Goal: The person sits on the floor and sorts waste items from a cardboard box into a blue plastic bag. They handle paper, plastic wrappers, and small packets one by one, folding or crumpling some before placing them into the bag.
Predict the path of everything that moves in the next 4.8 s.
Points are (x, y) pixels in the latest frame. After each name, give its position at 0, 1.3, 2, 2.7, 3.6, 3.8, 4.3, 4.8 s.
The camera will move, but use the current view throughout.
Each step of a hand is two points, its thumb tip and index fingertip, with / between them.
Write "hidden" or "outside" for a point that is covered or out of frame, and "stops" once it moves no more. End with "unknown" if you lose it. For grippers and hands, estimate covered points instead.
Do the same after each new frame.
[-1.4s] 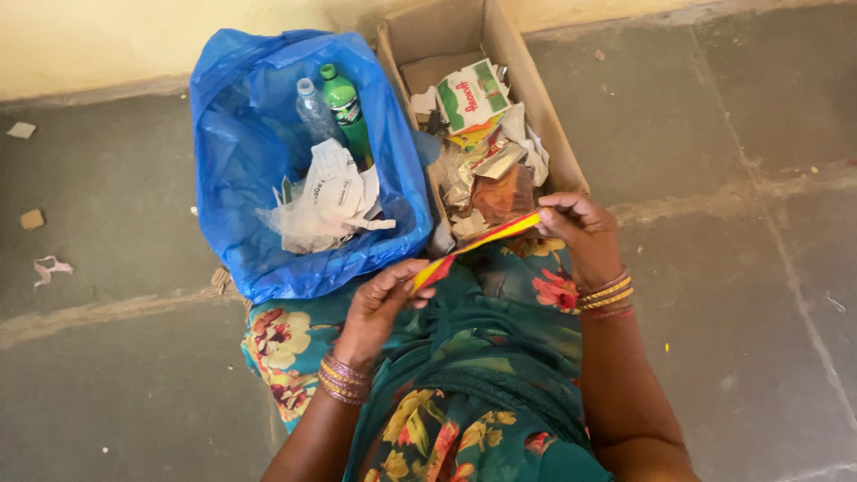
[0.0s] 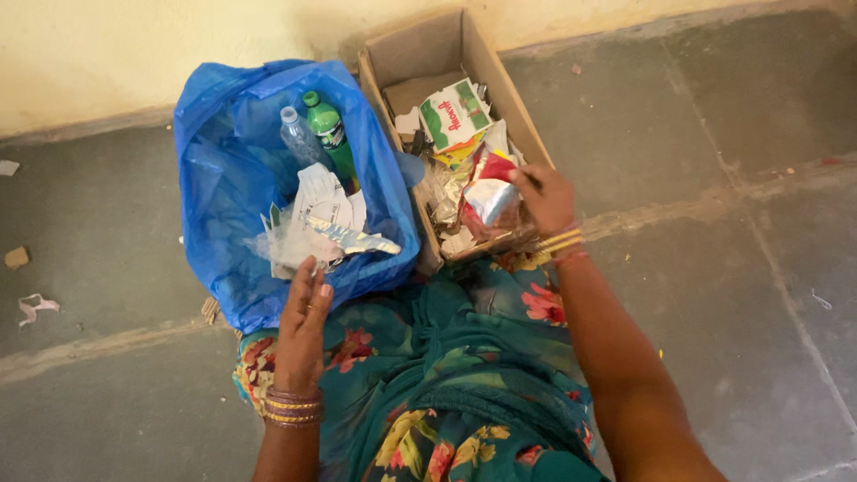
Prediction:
short red foil wrapper piece: (491, 191) (423, 289) (426, 291) (435, 316) (428, 310) (417, 305) (313, 220) (334, 239)
left hand: (326, 290)/(312, 259) (396, 298)/(407, 283) (386, 300)/(397, 293) (393, 324)/(411, 313) (388, 304)/(393, 293) (370, 301)/(377, 290) (292, 247)/(301, 225) (360, 271)/(363, 267)
right hand: (514, 178)/(519, 174) (458, 278)/(451, 277) (471, 270)/(466, 268) (462, 301)/(449, 270) (469, 277)/(460, 269) (477, 271)/(468, 264) (497, 260)/(488, 253) (519, 243)/(511, 239)

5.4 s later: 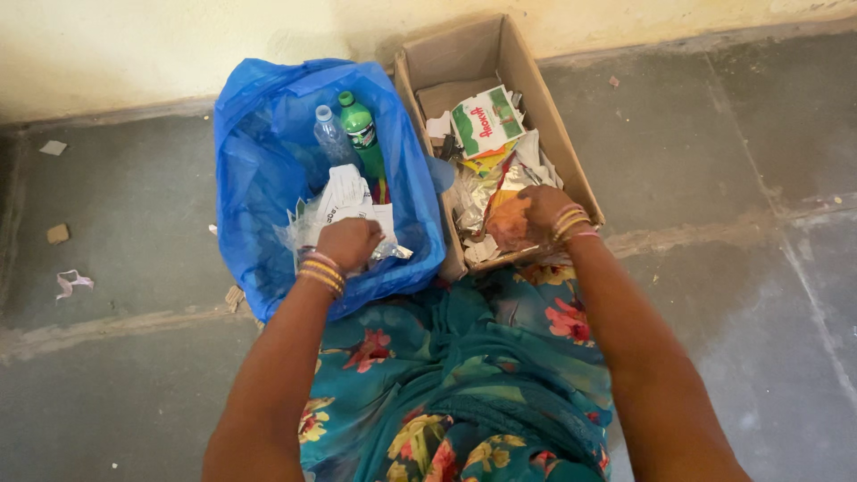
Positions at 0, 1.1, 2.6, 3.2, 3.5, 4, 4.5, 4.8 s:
short red foil wrapper piece: (379, 252) (310, 275) stops
thin pink plastic bag: (510, 220) (491, 247) (447, 265) (452, 279) (434, 287) (448, 306) (446, 317) (433, 334)
left hand: (382, 237)/(375, 239) (429, 314)/(429, 279) (407, 290)/(409, 277) (386, 282)/(392, 256) (413, 290)/(405, 260) (431, 307)/(433, 278) (427, 310)/(426, 280) (414, 300)/(420, 285)
right hand: (526, 211)/(522, 195) (518, 239)/(509, 224) (475, 280)/(466, 270) (499, 276)/(479, 275) (484, 294)/(474, 300) (467, 288)/(461, 283) (462, 289)/(458, 293) (452, 297)/(460, 312)

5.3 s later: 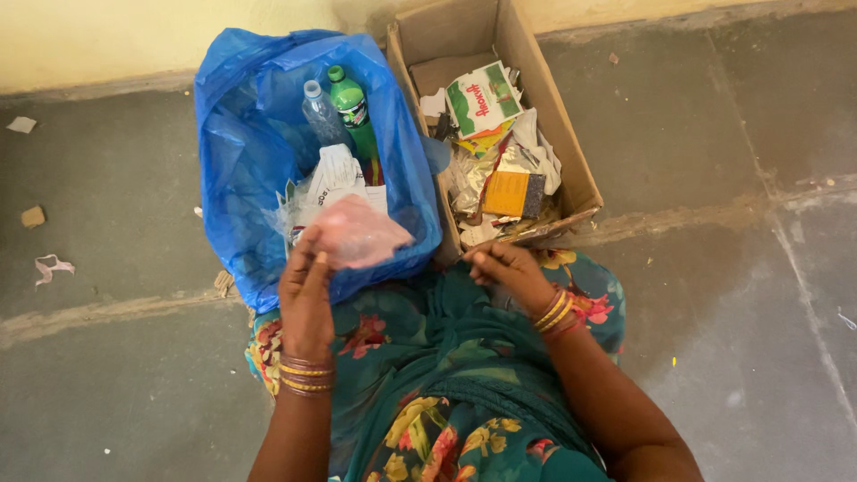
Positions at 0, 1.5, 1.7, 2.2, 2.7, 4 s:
thin pink plastic bag: (359, 233) (352, 246) hidden hidden hidden (304, 254)
orange and dark blue packet: (513, 194) (512, 198) (525, 184) (456, 194) (415, 222) (418, 232)
left hand: (322, 259)/(318, 232) (367, 225)/(367, 221) (373, 225)/(380, 218) stops
right hand: (482, 259)/(469, 259) (535, 194)/(533, 174) (553, 177)/(550, 159) (512, 197)/(506, 182) (471, 224)/(467, 207) (473, 226)/(469, 217)

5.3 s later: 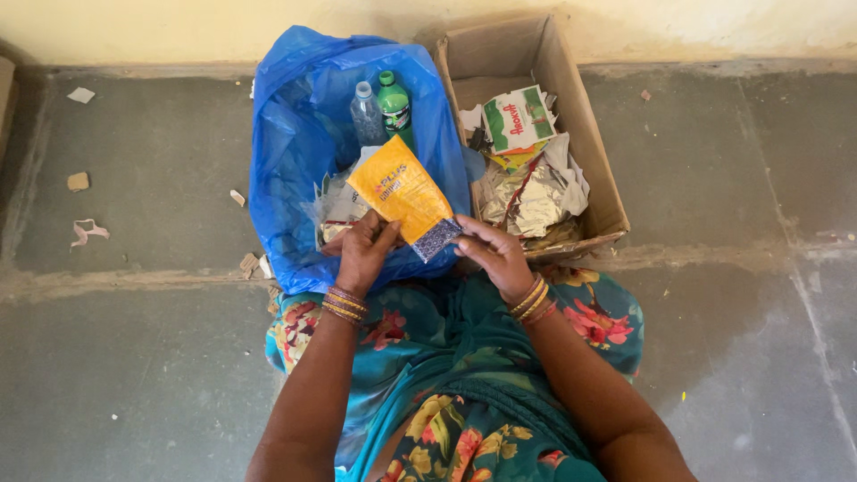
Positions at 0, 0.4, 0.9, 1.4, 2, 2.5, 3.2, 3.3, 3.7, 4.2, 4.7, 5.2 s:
orange and dark blue packet: (406, 197) (402, 165) (386, 210) (391, 214) (411, 201) stops
long Red Label tea wrapper: (533, 195) (533, 195) (533, 195) (533, 195) (533, 195) (547, 184) (602, 198) (603, 187) (503, 235) (442, 232) (437, 242) (373, 207)
left hand: (397, 223)/(399, 223) (371, 215)/(357, 191) (372, 218)/(364, 196) (373, 216)/(377, 202) (379, 214)/(387, 208) (380, 215)/(388, 212) (395, 216)/(400, 214) (412, 221)/(417, 220) (457, 238)/(471, 231) (433, 238)/(438, 232) (364, 223)/(368, 210) (317, 189)/(269, 172)
right hand: (463, 243)/(458, 217) (452, 203)/(452, 178) (398, 239)/(404, 230) (388, 252)/(400, 245) (506, 187)/(501, 175) (494, 208)/(500, 206) (607, 231)/(615, 212) (611, 234)/(616, 215) (509, 279)/(496, 269) (501, 299)/(487, 290) (504, 293)/(494, 286) (424, 215)/(412, 208)

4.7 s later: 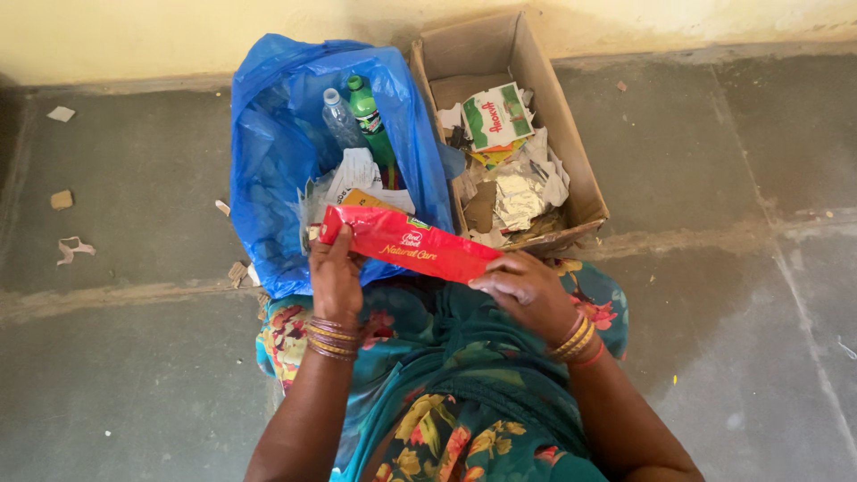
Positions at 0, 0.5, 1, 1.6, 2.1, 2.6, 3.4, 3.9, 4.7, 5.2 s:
long Red Label tea wrapper: (408, 244) (342, 214) (357, 221) (377, 203) (377, 205) (378, 212) (338, 217) stops
red Gippi Tornado snack packet: (520, 195) (520, 195) (520, 195) (520, 195) (521, 205) (543, 171) (457, 205) (449, 219) (445, 226) (447, 229)
left hand: (344, 228)/(348, 216) (295, 197)/(246, 182) (350, 221)/(352, 209) (400, 237)/(402, 229) (400, 236)/(402, 228) (402, 235)/(403, 227) (413, 249)/(410, 237) (407, 241)/(406, 242) (392, 232)/(396, 230) (390, 227)/(390, 237)
right hand: (486, 291)/(475, 285) (404, 218)/(391, 211) (413, 232)/(409, 226) (539, 222)/(529, 204) (535, 210)/(537, 202) (572, 178)/(584, 158) (501, 210)/(503, 184) (470, 229)/(476, 199) (473, 232)/(474, 216) (473, 233)/(471, 216)

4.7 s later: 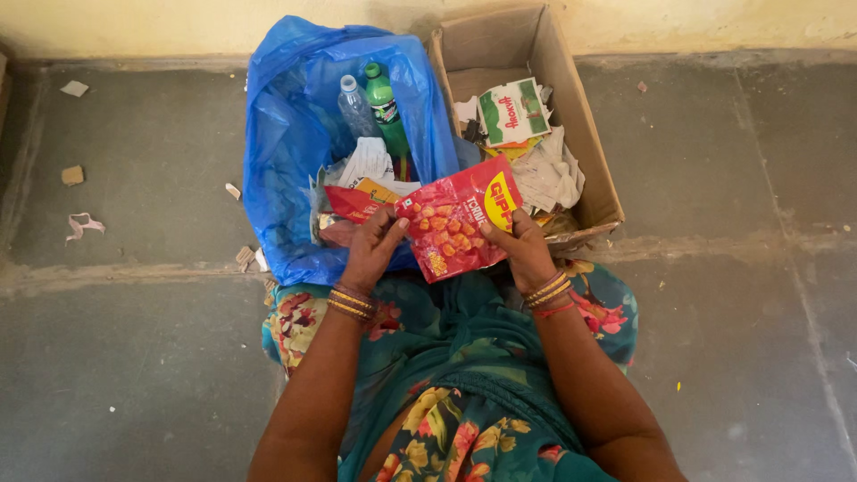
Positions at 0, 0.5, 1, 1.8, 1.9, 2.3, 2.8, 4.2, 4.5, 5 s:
red Gippi Tornado snack packet: (461, 220) (461, 223) (466, 222) (446, 245) (440, 235) (433, 225) (441, 222) (421, 166) (368, 192) (370, 211)
left hand: (403, 223)/(407, 221) (401, 218)/(400, 229) (399, 217)/(406, 225) (408, 228)/(405, 201) (402, 222)/(396, 196) (392, 216)/(386, 189) (401, 223)/(399, 201) (342, 213)/(344, 204) (353, 218)/(356, 210) (411, 206)/(415, 201)
right hand: (485, 227)/(487, 211) (485, 228)/(483, 211) (493, 224)/(492, 205) (475, 233)/(476, 205) (482, 231)/(489, 191) (466, 256)/(458, 228) (473, 249)/(474, 209) (461, 182)/(459, 157) (386, 213)/(384, 180) (483, 193)/(478, 177)

